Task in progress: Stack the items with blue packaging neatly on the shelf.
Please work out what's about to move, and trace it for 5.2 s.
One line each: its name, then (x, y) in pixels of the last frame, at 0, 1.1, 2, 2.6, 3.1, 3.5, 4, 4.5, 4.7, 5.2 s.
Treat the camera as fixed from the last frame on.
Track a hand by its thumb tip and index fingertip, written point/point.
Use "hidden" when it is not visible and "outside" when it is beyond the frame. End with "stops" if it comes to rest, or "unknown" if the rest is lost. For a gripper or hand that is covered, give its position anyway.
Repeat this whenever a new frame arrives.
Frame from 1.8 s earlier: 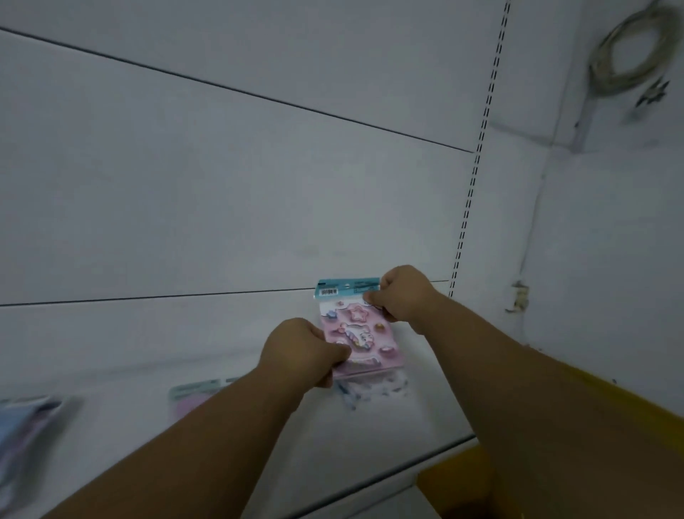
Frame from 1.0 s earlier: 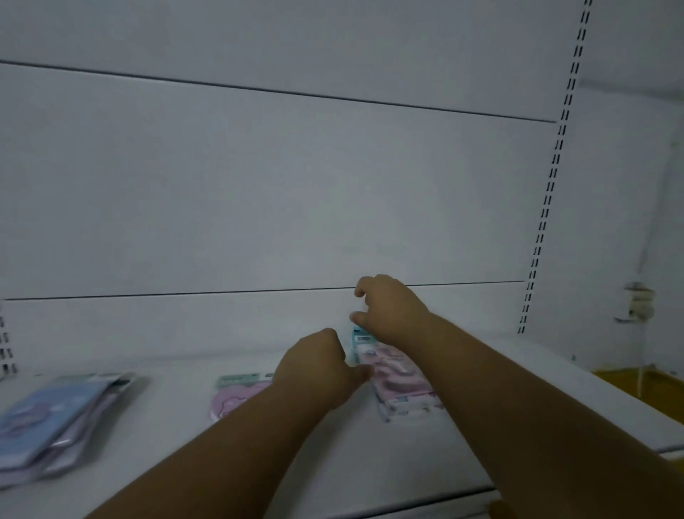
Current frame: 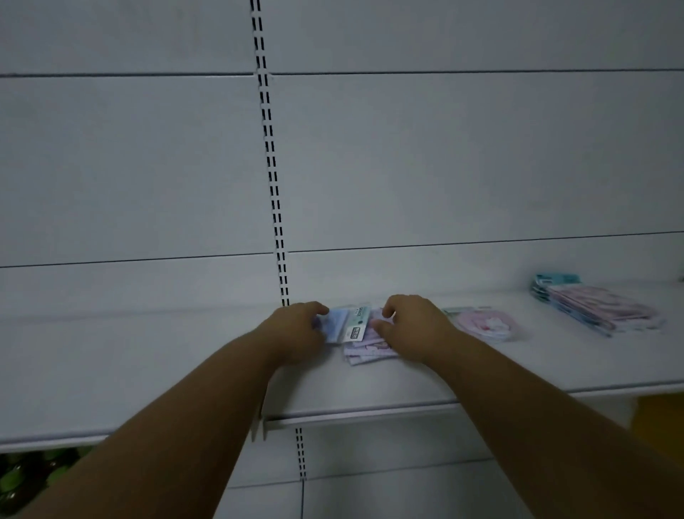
stack of blue cartoon packs: (353, 331) (350, 309) (359, 313) (362, 328) stops
left hand: (327, 334)/(327, 309) (346, 301)/(341, 291) (349, 331)/(348, 314) (346, 315)/(328, 337) (350, 347)/(325, 354) (345, 350)/(327, 356) (343, 342)/(325, 353) (337, 333)/(324, 351) (323, 313)/(320, 328) (329, 307)/(323, 329)
right hand: (374, 317)/(386, 316) (364, 307)/(365, 295) (367, 309)/(363, 311) (369, 299)/(394, 330) (374, 345)/(401, 348) (379, 349)/(398, 353) (381, 338)/(398, 346) (385, 338)/(398, 349) (403, 308)/(399, 326) (376, 306)/(388, 333)

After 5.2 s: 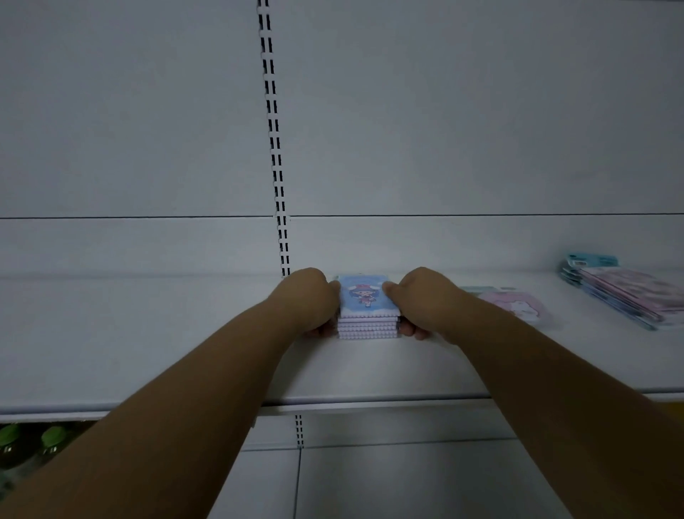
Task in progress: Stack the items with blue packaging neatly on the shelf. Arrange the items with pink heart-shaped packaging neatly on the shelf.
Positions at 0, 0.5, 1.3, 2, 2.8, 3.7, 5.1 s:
pink heart-shaped pack: (514, 306) (514, 306) (514, 306) (514, 306) (514, 306) (515, 311) (490, 318)
left hand: (333, 280)/(325, 304) (347, 323)/(323, 332) (338, 283)/(330, 299) (350, 317)/(350, 298) (456, 295)/(463, 283) (489, 315)/(481, 311) (460, 322)/(462, 323)
right hand: (387, 281)/(397, 312) (387, 306)/(410, 330) (382, 281)/(392, 301) (392, 314)/(407, 319) (520, 294)/(523, 298) (536, 322)/(540, 325) (530, 337)/(531, 333)

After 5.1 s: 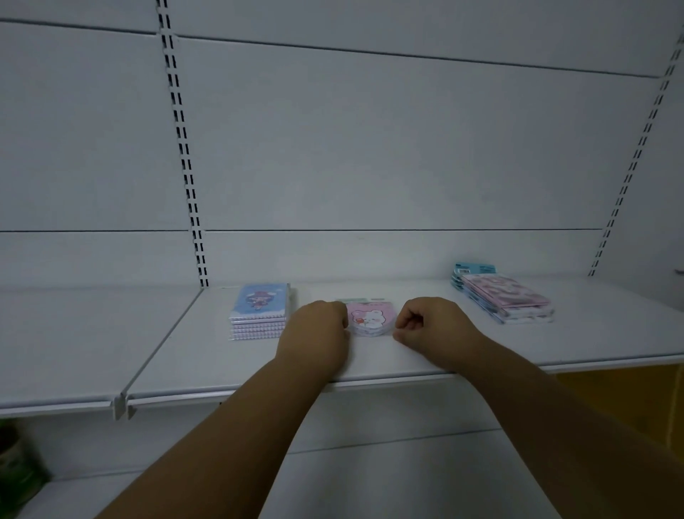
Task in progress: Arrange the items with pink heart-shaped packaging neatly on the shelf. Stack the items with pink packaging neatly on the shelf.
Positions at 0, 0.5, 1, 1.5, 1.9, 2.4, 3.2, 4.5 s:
stack of pink packs with teal headers: (504, 294) (499, 294) (494, 295) (492, 280) (491, 279) (483, 273) (482, 302) (485, 302)
left hand: (339, 320)/(343, 322) (419, 299)/(412, 293) (504, 287)/(483, 297) (504, 290)/(496, 269) (501, 298)/(501, 285) (476, 290)/(457, 277) (470, 321)/(452, 330) (453, 293)/(435, 296)
right hand: (397, 332)/(398, 328) (462, 286)/(465, 285) (520, 289)/(527, 297) (509, 273)/(507, 262) (509, 279)/(500, 273) (507, 277)/(504, 284) (513, 328)/(527, 329) (514, 283)/(520, 304)

